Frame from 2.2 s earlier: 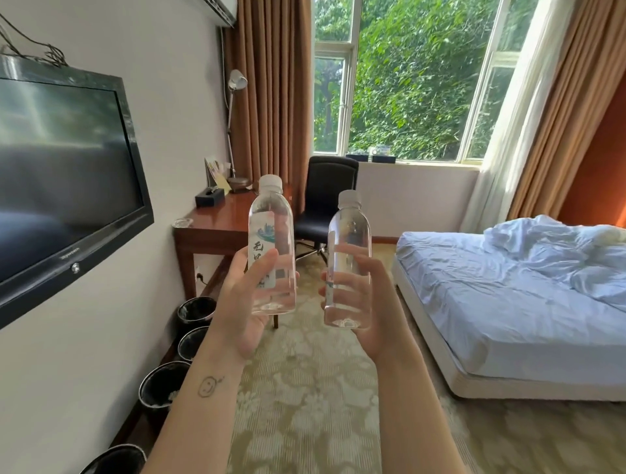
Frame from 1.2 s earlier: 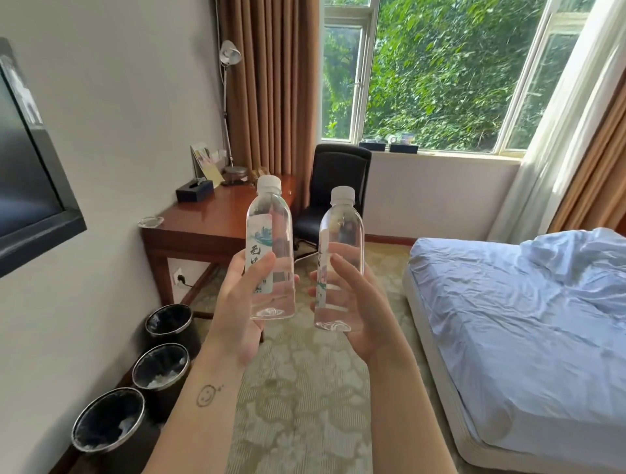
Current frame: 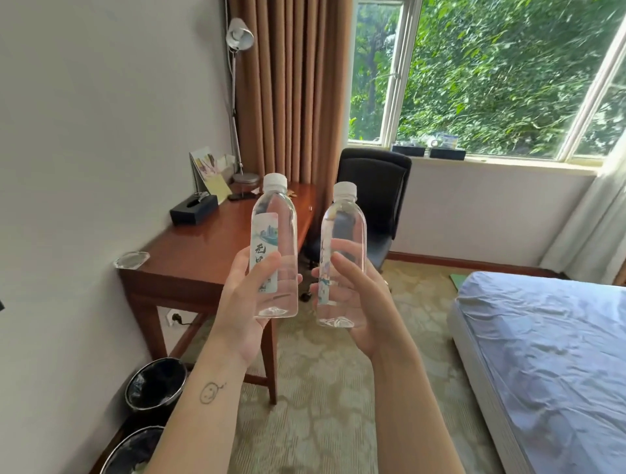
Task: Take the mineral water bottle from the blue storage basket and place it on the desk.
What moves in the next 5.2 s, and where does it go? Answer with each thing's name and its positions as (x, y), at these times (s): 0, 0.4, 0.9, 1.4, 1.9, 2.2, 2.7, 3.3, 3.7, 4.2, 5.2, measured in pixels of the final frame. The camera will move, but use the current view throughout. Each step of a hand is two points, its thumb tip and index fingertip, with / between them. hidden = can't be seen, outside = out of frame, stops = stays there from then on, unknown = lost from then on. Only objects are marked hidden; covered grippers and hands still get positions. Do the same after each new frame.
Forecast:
clear water bottle with white cap and blue-patterned label: (274, 249) (300, 197) (316, 183) (289, 160) (273, 155) (271, 154) (269, 148) (234, 159) (207, 167) (167, 189) (141, 230)
clear water bottle with white cap and blue-patterned label: (342, 258) (351, 200) (357, 183) (319, 166) (297, 158) (292, 156) (288, 147) (249, 157) (218, 165) (178, 184) (152, 223)
left hand: (282, 256)/(277, 240) (307, 198)/(298, 193) (323, 183)/(313, 180) (294, 161)/(287, 159) (277, 154)/(271, 152) (275, 152)/(267, 152) (276, 148)/(267, 149) (243, 158)/(229, 160) (218, 166)/(200, 169) (180, 190)/(159, 192) (152, 233)/(134, 229)
right hand: (326, 259)/(324, 246) (342, 199)/(336, 195) (351, 181)/(342, 179) (314, 165)/(309, 164) (292, 155)/(288, 156) (289, 154)/(284, 155) (286, 146)/(278, 147) (251, 155)/(242, 161) (220, 164)/(210, 168) (178, 187)/(174, 186) (154, 228)/(148, 222)

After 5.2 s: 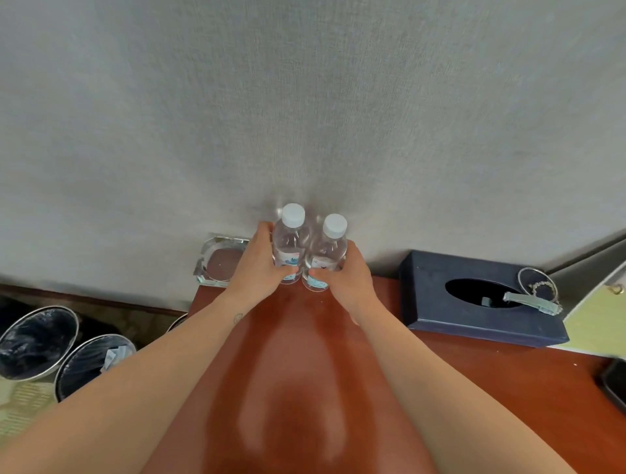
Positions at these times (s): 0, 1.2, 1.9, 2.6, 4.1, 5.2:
left hand: (299, 267)/(281, 233) (305, 256)/(275, 216) (306, 252)/(280, 218) (305, 244)/(260, 206) unknown
right hand: (307, 267)/(326, 243) (307, 257)/(339, 234) (308, 253)/(337, 236) (311, 242)/(350, 218) unknown

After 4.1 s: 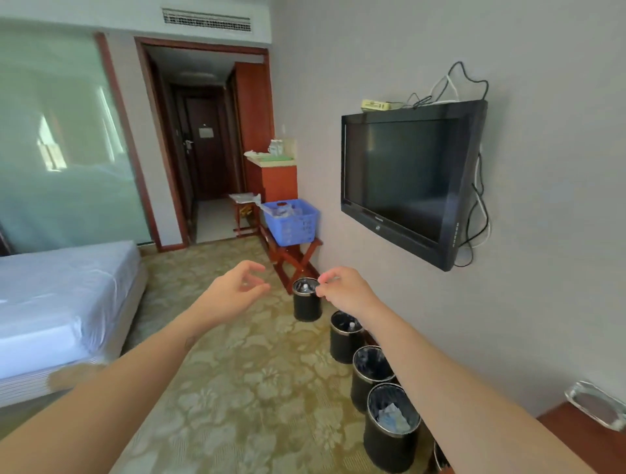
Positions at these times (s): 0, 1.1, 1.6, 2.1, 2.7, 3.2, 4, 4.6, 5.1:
left hand: (269, 282)/(266, 269) (209, 259)/(210, 252) (225, 245)/(224, 237) (208, 241)/(206, 233) (174, 224)/(172, 218) (184, 219)/(184, 214) (219, 203)/(216, 200) (206, 193)/(201, 189) (197, 189)/(195, 186)
right hand: (317, 289)/(316, 284) (241, 265)/(238, 263) (249, 244)/(246, 242) (230, 241)/(227, 239) (192, 227)/(190, 225) (203, 221)/(201, 220) (234, 207)/(233, 206) (221, 198)/(220, 196) (212, 195)/(210, 194)

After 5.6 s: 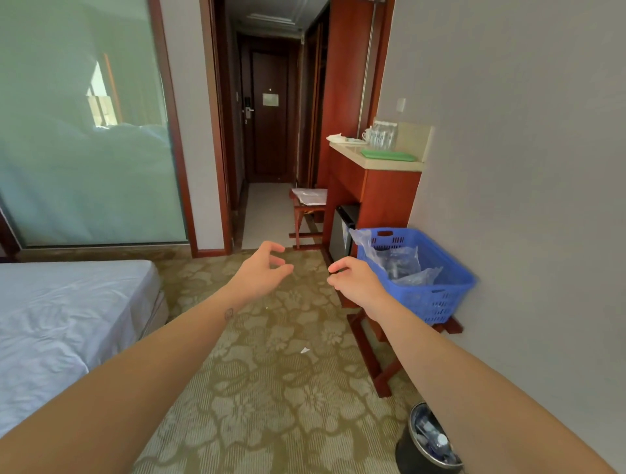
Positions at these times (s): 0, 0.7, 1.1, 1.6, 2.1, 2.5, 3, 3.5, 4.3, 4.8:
left hand: (291, 261)/(284, 247) (331, 220)/(323, 211) (330, 213)/(324, 206) (323, 199)/(322, 192) (329, 201)/(329, 196) (351, 199)/(351, 195) (383, 201)/(383, 197) (399, 215)/(399, 212) (403, 238)/(405, 238) (407, 248)/(409, 251)
right hand: (329, 278)/(327, 272) (357, 230)/(355, 226) (354, 225)/(352, 222) (341, 210)/(339, 209) (349, 216)/(349, 220) (368, 210)/(366, 208) (398, 211)/(397, 208) (410, 222)/(410, 221) (418, 244)/(416, 241) (429, 259)/(428, 259)

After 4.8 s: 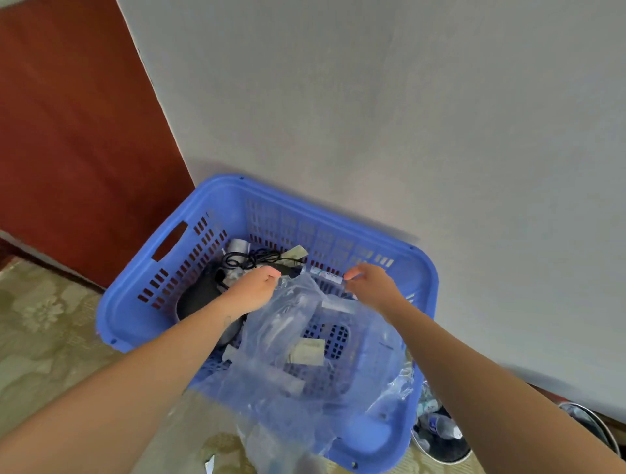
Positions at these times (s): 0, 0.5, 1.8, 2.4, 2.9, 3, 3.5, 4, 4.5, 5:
clear water bottle with white cap and pale label: hidden hidden (279, 326) (254, 323) (267, 288) (265, 285) (270, 265) (337, 271) outside hidden
clear water bottle with white cap and pale label: hidden hidden (316, 321) (326, 294) (352, 262) (358, 257) (373, 255) (452, 268) outside hidden
left hand: (275, 276)/(285, 280) (285, 321)/(292, 328) (283, 337)/(273, 317) (270, 322)/(263, 302) (284, 290)/(276, 269) (283, 286)/(274, 265) (292, 273)/(281, 243) (373, 271)/(355, 239) outside unknown
right hand: (349, 282)/(343, 280) (332, 282)/(326, 282) (310, 326)/(325, 310) (321, 309)/(328, 289) (337, 263)/(354, 247) (343, 256)/(362, 241) (349, 245)/(374, 230) (434, 232)/(449, 241) outside unknown

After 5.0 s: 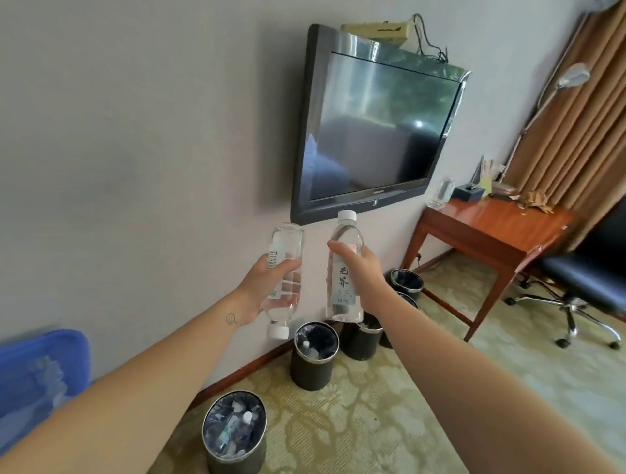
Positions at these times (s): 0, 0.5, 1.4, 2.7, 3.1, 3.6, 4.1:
clear water bottle with white cap and pale label: (284, 279) (396, 283) (462, 226) (609, 198) outside outside outside
clear water bottle with white cap and pale label: (345, 270) (456, 293) (487, 249) outside outside outside outside
left hand: (303, 259)/(295, 260) (417, 271)/(410, 274) (464, 225)/(483, 206) outside outside outside outside
right hand: (327, 245)/(335, 250) (442, 263)/(446, 268) (484, 220)/(475, 233) outside outside outside outside

